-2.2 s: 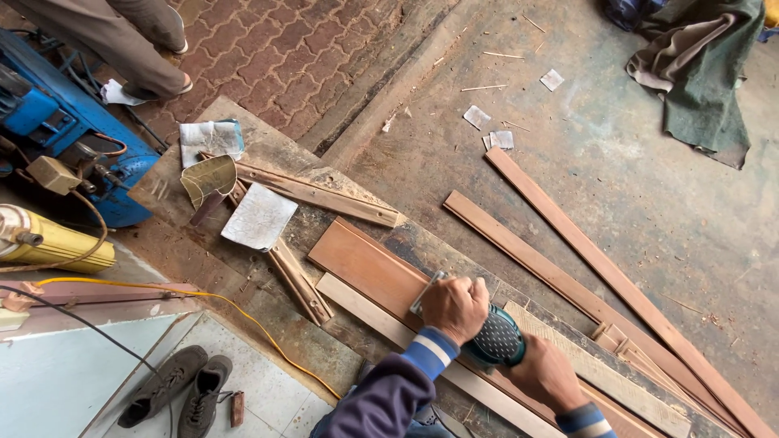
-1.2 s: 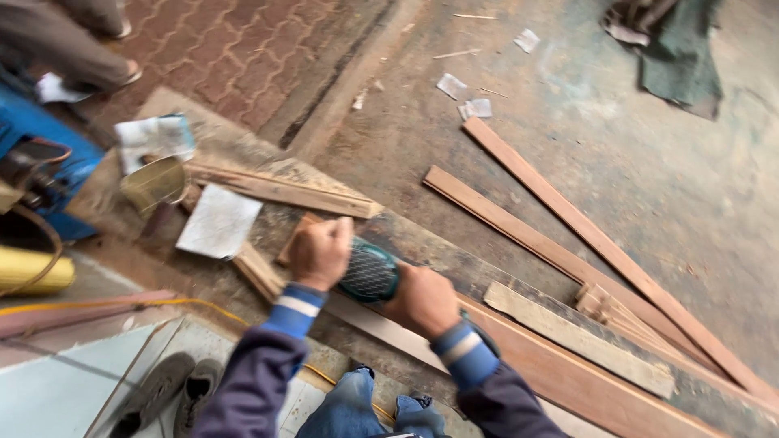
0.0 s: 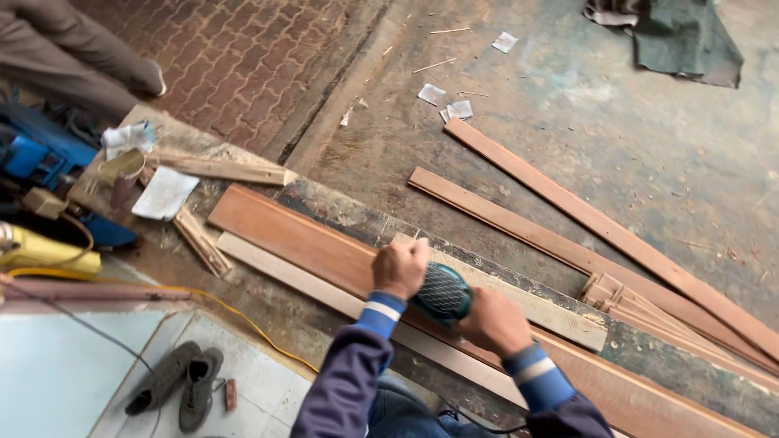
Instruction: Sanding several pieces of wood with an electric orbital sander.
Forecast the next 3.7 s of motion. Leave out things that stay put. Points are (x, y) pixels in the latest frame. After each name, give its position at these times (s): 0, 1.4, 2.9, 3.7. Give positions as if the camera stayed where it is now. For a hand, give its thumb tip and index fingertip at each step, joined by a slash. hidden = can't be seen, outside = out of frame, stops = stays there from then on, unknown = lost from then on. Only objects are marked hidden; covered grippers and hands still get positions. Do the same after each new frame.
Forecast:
teal and black electric orbital sander: (442, 293) (526, 339) (589, 368) (485, 320)
left hand: (418, 238)/(423, 261) (509, 288)/(497, 313) (576, 321)/(562, 338) (468, 272)/(460, 289)
right hand: (458, 321)/(465, 304) (543, 360)/(543, 336) (605, 396)/(610, 375) (500, 343)/(505, 322)

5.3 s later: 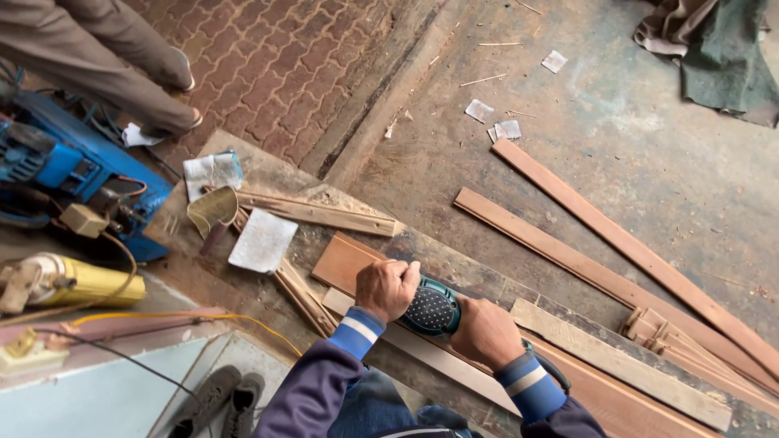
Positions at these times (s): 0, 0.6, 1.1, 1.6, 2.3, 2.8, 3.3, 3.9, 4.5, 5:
teal and black electric orbital sander: (431, 308) (355, 267) (409, 294) (464, 321) (608, 410) outside outside outside outside outside
left hand: (417, 261)/(407, 280) (348, 239)/(351, 236) unknown
right hand: (456, 327)/(456, 308) (371, 297)/(382, 284) unknown

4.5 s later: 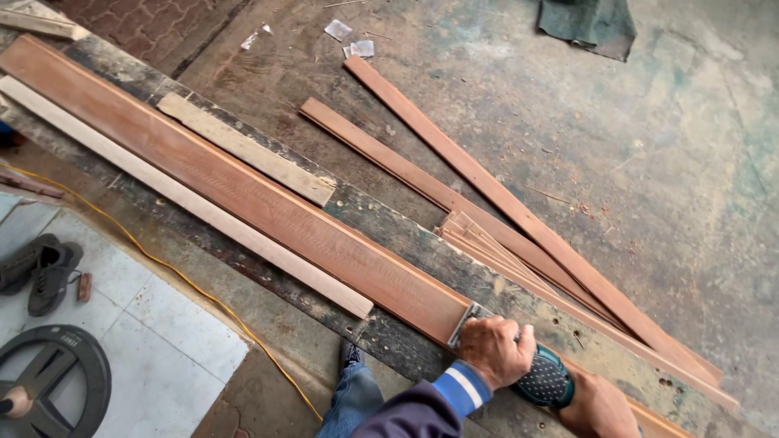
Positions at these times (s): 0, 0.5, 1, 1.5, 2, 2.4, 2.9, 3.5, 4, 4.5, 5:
teal and black electric orbital sander: (543, 376) (444, 309) (366, 253) (451, 322) (449, 337) (359, 287) (270, 213) (334, 246) (469, 321) (418, 284) (440, 287)
left hand: (527, 325)/(511, 344) (424, 255)/(413, 281) (349, 203)/(344, 227) (428, 269)/(418, 295) (429, 284)/(417, 306) (341, 237)/(334, 262) (248, 163)/(248, 190) (318, 196)/(315, 219) (461, 270)/(440, 291) (411, 234)/(395, 257) (431, 236)/(415, 262)
right hand: (557, 399)/(554, 368) (464, 333)/(469, 301) (384, 278)/(391, 259) (467, 344)/(475, 310) (458, 361)/(471, 338) (366, 311)/(374, 275) (285, 233)/(299, 222) (347, 270)/(359, 254) (476, 344)/(489, 333) (426, 307)/(441, 296) (444, 312)/(458, 298)

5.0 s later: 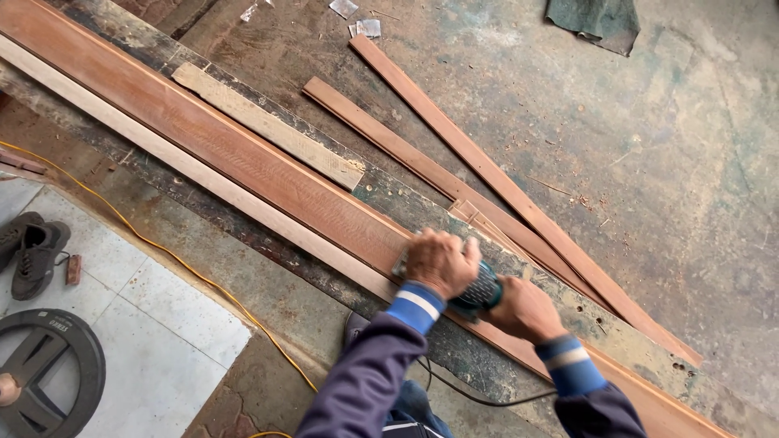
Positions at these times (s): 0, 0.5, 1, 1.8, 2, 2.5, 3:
teal and black electric orbital sander: (477, 288) (539, 335) (441, 275) (274, 188) (283, 193) (385, 249) (467, 304)
left hand: (471, 236)/(452, 262) (537, 284)/(513, 302) (437, 224)/(419, 242) (263, 137)/(257, 164) (271, 142)/(265, 167) (381, 195)/(368, 211) (462, 250)/(444, 265)
right hand: (479, 313)/(492, 298) (537, 358)/(553, 350) (449, 301)/(466, 287) (288, 208)/(301, 197) (292, 216)/(306, 202) (389, 277)/(406, 263) (466, 322)/(486, 321)

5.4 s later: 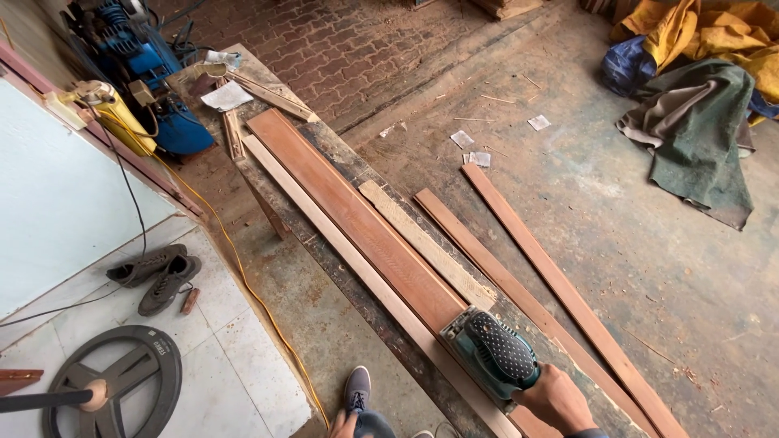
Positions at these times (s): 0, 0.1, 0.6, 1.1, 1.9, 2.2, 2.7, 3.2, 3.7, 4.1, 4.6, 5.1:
teal and black electric orbital sander: (497, 355) (489, 346) (416, 279) (350, 203) (348, 198) (378, 238) (423, 278) (383, 256) (494, 349) (607, 436) outside (520, 367)
left hand: (373, 418)/(359, 394) (385, 383)/(369, 359) (413, 225)/(401, 243) (353, 154)/(344, 179) (351, 153)/(342, 173) (379, 189)/(365, 211) (421, 227)/(412, 246) (389, 210)/(376, 227) (499, 303)/(483, 312) (614, 375)/(596, 384) (612, 389)/(591, 395) (516, 310)/(503, 316)
right hand: (518, 395)/(525, 387) (510, 386)/(518, 378) (418, 303)/(433, 297) (351, 222)/(366, 221) (347, 219)/(365, 218) (376, 261)/(394, 261) (420, 305)/(438, 297) (399, 282)/(403, 277) (516, 385)/(513, 363) outside outside (526, 394)/(529, 379)

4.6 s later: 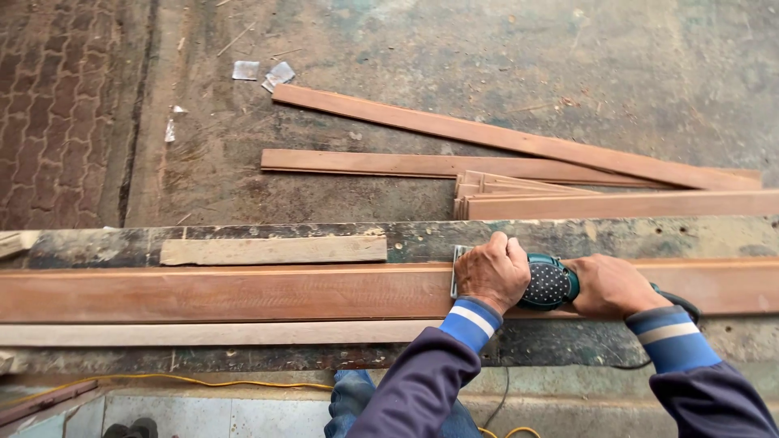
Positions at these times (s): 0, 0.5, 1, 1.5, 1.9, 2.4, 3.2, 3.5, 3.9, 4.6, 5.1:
teal and black electric orbital sander: (547, 283) (443, 285) (292, 285) (159, 275) (99, 267) (199, 281) (156, 294) (260, 297) (381, 308) (280, 297) (252, 285)
left hand: (514, 239)/(506, 253) (401, 246)/(398, 258) (247, 251)/(252, 259) (113, 240)/(126, 252) (52, 228)/(68, 243) (156, 239)/(165, 255) (116, 254)/(127, 268) (215, 255)/(224, 270) (331, 267)/(336, 279) (235, 257)/(245, 272) (205, 246)/(214, 259)
right hand: (559, 303)/(554, 277) (464, 298)/(459, 280) (317, 295)/(319, 274) (182, 285)/(196, 270) (130, 278)/(150, 263) (215, 304)/(236, 277) (178, 308)/(192, 287) (279, 315)/(290, 283) (405, 323)/(416, 304) (300, 313)/(306, 278) (277, 298)/(278, 267)

